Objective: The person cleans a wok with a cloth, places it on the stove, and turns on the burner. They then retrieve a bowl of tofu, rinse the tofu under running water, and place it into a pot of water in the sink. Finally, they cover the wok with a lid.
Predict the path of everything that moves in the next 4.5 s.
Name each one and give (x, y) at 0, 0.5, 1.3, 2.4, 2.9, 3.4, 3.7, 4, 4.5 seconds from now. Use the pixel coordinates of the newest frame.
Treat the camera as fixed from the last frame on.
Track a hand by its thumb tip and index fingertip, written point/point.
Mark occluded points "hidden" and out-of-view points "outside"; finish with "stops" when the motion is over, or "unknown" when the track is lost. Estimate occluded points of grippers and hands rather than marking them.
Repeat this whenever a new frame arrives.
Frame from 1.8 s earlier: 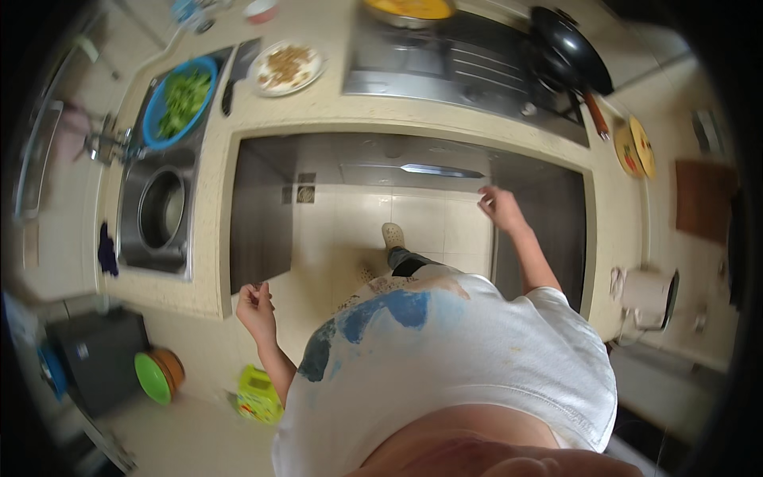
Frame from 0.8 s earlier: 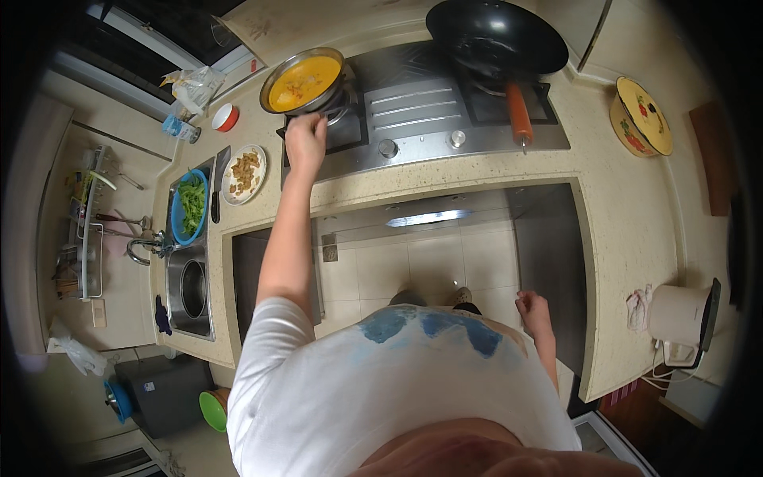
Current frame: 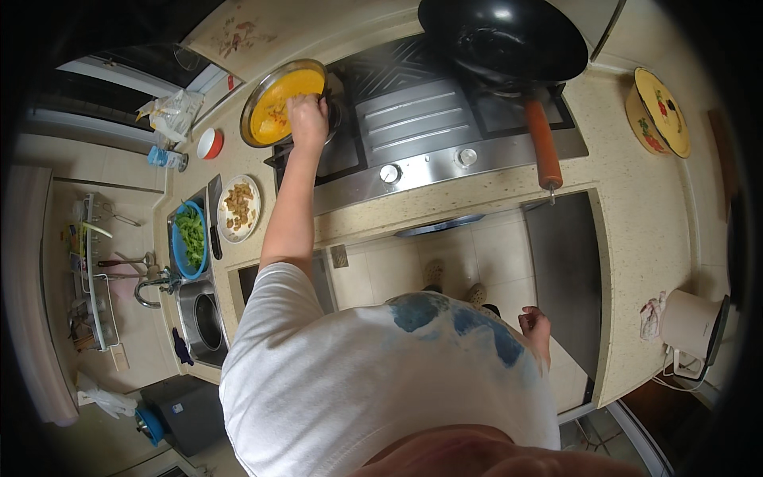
black wok with wooden handle: (503, 43) (503, 43) (503, 43) (503, 43) (503, 43) (514, 42) (514, 41) (334, 61) (185, 288)
white and pink cloth: (651, 317) (651, 317) (655, 290) (547, 255) (645, 204) (645, 204) (645, 204) hidden hidden
left hand: (322, 100)/(318, 99) (336, 89)/(325, 80) (451, 224)/(458, 219) (527, 253)/(532, 251) (412, 276)/(414, 280) (365, 329)/(369, 330) (322, 370)/(327, 372) (235, 353)/(247, 359) (159, 332)/(161, 328)
right hand: (522, 317)/(525, 311) (517, 328)/(521, 322) (645, 295)/(648, 292) (537, 254)/(541, 235) (596, 150)/(607, 136) (514, 68)/(518, 80) (539, 72)/(557, 87) (485, 158)/(463, 166) (263, 273)/(266, 272)

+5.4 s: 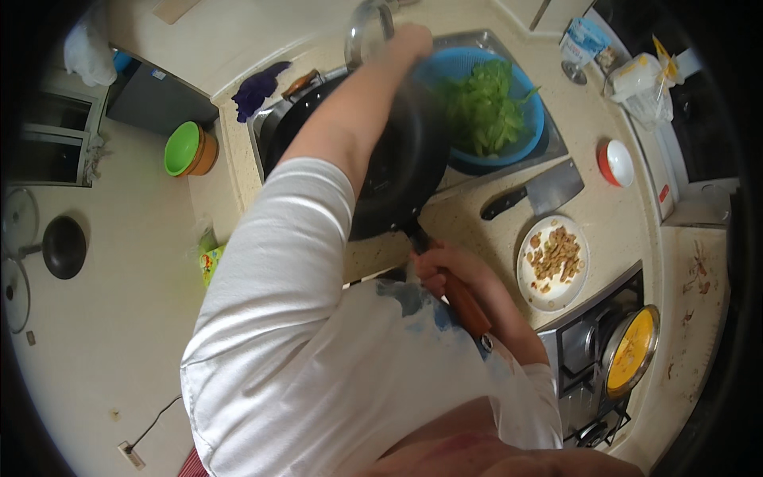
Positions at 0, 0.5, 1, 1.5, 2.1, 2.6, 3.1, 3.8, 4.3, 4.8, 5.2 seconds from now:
black wok with wooden handle: (387, 161) (367, 163) (370, 161) (355, 157) stops
small dark scouring pad: hidden hidden hidden hidden (342, 143) (327, 161) (314, 144) (374, 147) (357, 161) (345, 178) (328, 130)
left hand: (423, 44)/(417, 43) (414, 52)/(411, 50) (406, 32)/(406, 33) (394, 105)/(388, 101) (333, 168)/(345, 152) (320, 176)/(324, 167) (322, 175)/(322, 156) (367, 173)/(376, 155) (348, 190)/(361, 172) (338, 193)/(343, 188) (335, 157)/(338, 142)
right hand: (420, 261)/(424, 263) (406, 254)/(408, 254) (411, 256)/(411, 255) (405, 251)/(407, 250) (411, 254)/(411, 255) (416, 254)/(418, 255) (414, 253)/(420, 255) (416, 249)/(420, 249) stops

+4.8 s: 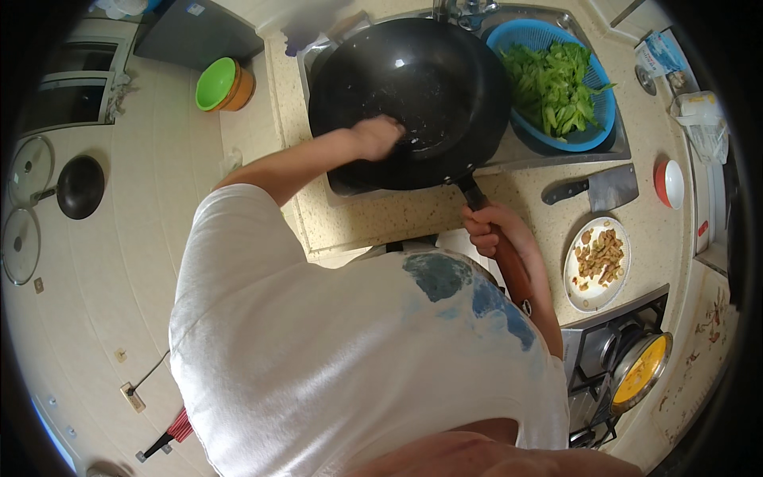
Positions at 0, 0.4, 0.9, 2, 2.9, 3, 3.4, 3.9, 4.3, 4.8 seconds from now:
black wok with wooden handle: (410, 104) (410, 105) (407, 103) (407, 104) (409, 104) (407, 103) (411, 105) (482, 132) (537, 143) (545, 114)
small dark scouring pad: (399, 128) (387, 75) (447, 105) (365, 98) (395, 96) (392, 120) (410, 148) (330, 119) (396, 161) (407, 172)
left hand: (390, 142)/(396, 137) (391, 104)/(395, 90) (432, 131)/(449, 116) (372, 120)/(370, 115) (387, 121)/(394, 108) (379, 133)/(386, 122) (399, 154)/(403, 139) (336, 116)/(330, 106) (399, 165)/(396, 151) (415, 175)/(411, 161)
right hand: (475, 214)/(473, 213) (475, 213)/(476, 214) (471, 213)/(475, 217) (474, 214)/(478, 217) (475, 216)/(473, 217) (475, 215)/(472, 216) (475, 217)/(480, 221) (556, 293)/(553, 285) (617, 294)/(606, 291) (640, 270)/(631, 277)

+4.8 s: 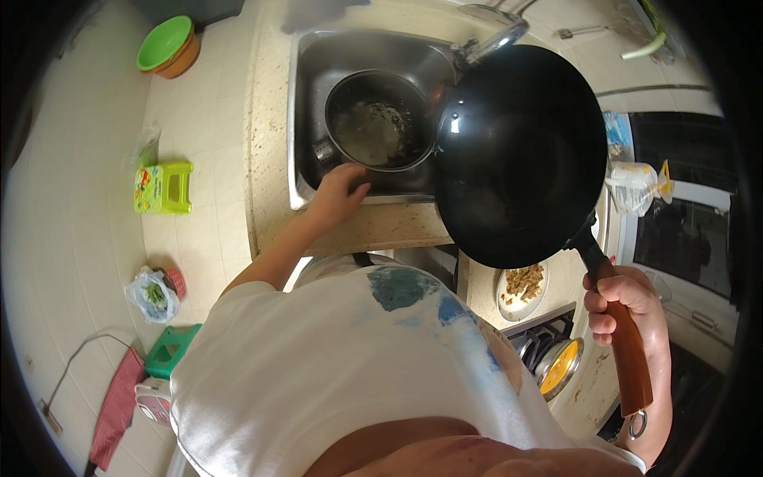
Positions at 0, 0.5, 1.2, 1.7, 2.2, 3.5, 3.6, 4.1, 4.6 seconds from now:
black wok with wooden handle: (520, 157) (537, 157) (487, 338) (449, 421) (474, 473) (530, 449) stops
small dark scouring pad: (359, 181) (375, 165) hidden hidden (398, 318) (415, 366) (423, 365) (422, 344) (382, 314)
silver stove knob: hidden hidden (484, 439) (484, 439) (484, 439) (484, 439) (484, 439) (479, 434) (479, 422)
left hand: (367, 185)/(364, 171) (378, 176)/(380, 159) (341, 226)/(359, 207) (368, 285)/(384, 276) (393, 327)/(396, 316) (409, 376)/(410, 365) (417, 375)/(419, 363) (414, 353)/(418, 345) (380, 325)/(381, 313)
right hand: (606, 280)/(596, 286) (589, 296)/(589, 305) (446, 411)/(446, 412) (387, 459)/(387, 462) outside (486, 458)/(486, 450) (483, 442)/(477, 433) (470, 414)/(463, 420) (468, 414)/(473, 411)

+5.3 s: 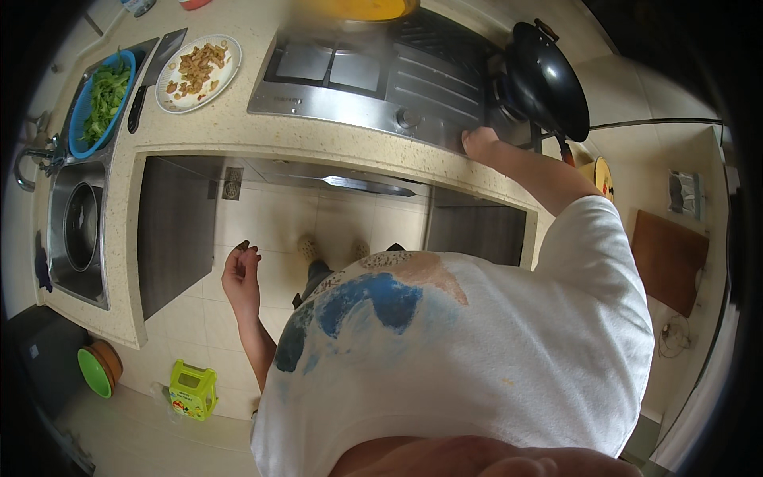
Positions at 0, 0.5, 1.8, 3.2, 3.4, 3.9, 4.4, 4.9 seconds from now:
white and pink cloth: (581, 227) (581, 227) (581, 227) (581, 227) (581, 227) (581, 227) (567, 211) (559, 176)
small dark scouring pad: (243, 246) (243, 240) (244, 224) (263, 208) (269, 206) (350, 216) (377, 225) (438, 221)
left hand: (250, 252)/(247, 244) (251, 249)/(247, 239) (251, 234)/(247, 223) (269, 219)/(267, 209) (276, 219)/(273, 209) (356, 228)/(349, 218) (383, 238)/(375, 226) (439, 238)/(435, 223)
right hand: (470, 144)/(471, 137) (472, 143)/(472, 135) (465, 138)/(468, 135) (463, 155)/(462, 136) (454, 145)/(454, 122) (477, 202)/(482, 193) (534, 198)/(542, 188) (507, 159)/(508, 145)

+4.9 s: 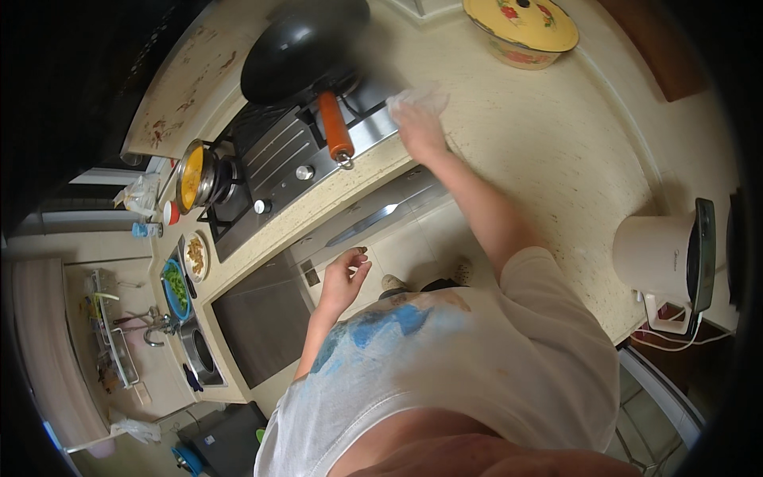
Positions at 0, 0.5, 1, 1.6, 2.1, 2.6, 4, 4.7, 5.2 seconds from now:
white and pink cloth: (418, 103) (345, 165) (311, 130) (304, 189) (238, 252) (231, 254) (224, 255) stops
small dark scouring pad: (361, 250) (342, 294) (312, 307) (290, 301) hidden hidden hidden hidden hidden
white plate of meat pieces: (197, 255) (197, 255) (197, 255) (197, 255) (197, 255) (197, 255) (203, 243) (181, 197) (166, 209)
cleaver with black handle: (184, 261) (184, 261) (184, 261) (184, 261) (184, 261) (184, 261) (195, 255) (202, 265) (201, 261)
left hand: (369, 265)/(363, 253) (351, 302)/(345, 293) (318, 314)/(313, 307) (297, 307)/(294, 301) (253, 249)/(243, 241) (259, 261)/(242, 259) (215, 279)/(205, 275) (224, 288)/(215, 285) (222, 282)/(213, 280)
right hand: (407, 126)/(396, 114) (352, 197)/(342, 188) (313, 147)/(315, 144) (330, 204)/(318, 194) (260, 245)/(243, 233) (150, 168)/(144, 167) (233, 230)/(240, 231) (198, 189)/(202, 187) (180, 209)/(186, 212)

